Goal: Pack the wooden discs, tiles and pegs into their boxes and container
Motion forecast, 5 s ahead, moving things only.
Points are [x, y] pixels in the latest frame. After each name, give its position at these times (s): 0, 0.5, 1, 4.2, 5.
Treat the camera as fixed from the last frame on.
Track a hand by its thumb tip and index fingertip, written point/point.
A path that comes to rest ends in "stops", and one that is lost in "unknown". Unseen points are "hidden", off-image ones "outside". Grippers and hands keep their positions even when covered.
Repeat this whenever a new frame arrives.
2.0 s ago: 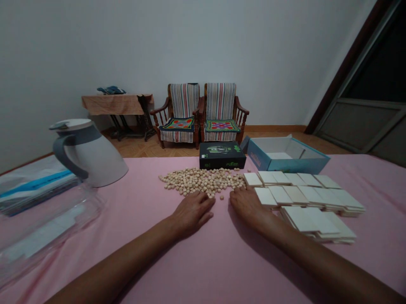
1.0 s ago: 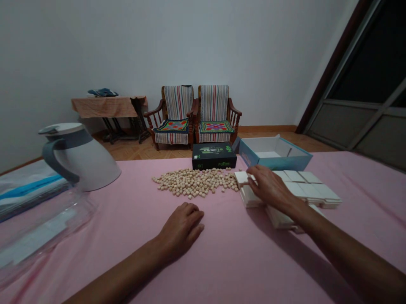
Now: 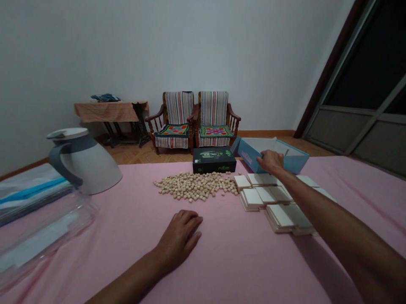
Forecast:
light blue cardboard box with hinged lid: [274, 155] [263, 143] [206, 208] [187, 248] [182, 249]
left hand: [199, 233]/[205, 221] [189, 222]/[194, 212] [81, 232]/[134, 211] [125, 252]/[131, 234] [135, 207]/[139, 201]
right hand: [259, 157]/[261, 160] [252, 182]/[253, 186] outside outside outside/[221, 302]

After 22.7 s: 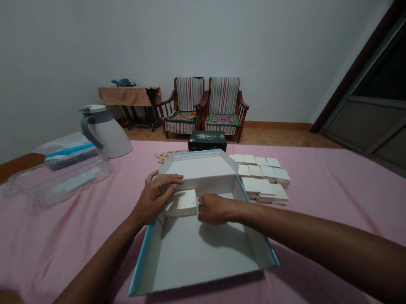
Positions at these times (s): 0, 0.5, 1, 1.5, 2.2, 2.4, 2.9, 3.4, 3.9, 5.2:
stack of square wooden tiles: [282, 176] [282, 176] [281, 175] [283, 176] [287, 178] [298, 178] [226, 191] [205, 201] stops
right hand: [203, 218]/[199, 217] [292, 174]/[283, 167] [286, 186]/[281, 175] [286, 187]/[282, 177] [288, 189]/[287, 181] [296, 186]/[297, 180] [231, 213]/[224, 191] [211, 218]/[211, 194] [221, 220]/[216, 215] [226, 207]/[217, 199]

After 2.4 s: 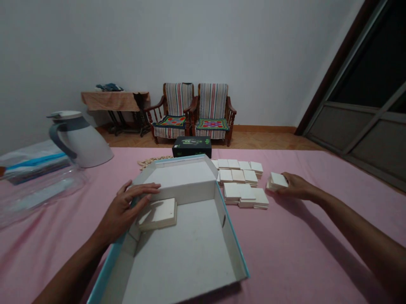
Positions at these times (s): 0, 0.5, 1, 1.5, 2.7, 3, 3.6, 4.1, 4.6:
stack of square wooden tiles: [277, 182] [196, 202] [184, 212] [177, 211] stops
single square wooden tile: hidden hidden hidden hidden [191, 225] [192, 229] [190, 210] [181, 207] [179, 205]
right hand: [276, 190]/[277, 183] [201, 225]/[198, 201] [189, 229]/[193, 203] [197, 232]/[194, 226] [204, 217]/[196, 208] [203, 225]/[204, 226] [188, 209]/[187, 219] [191, 217]/[193, 222] [199, 227]/[191, 226]

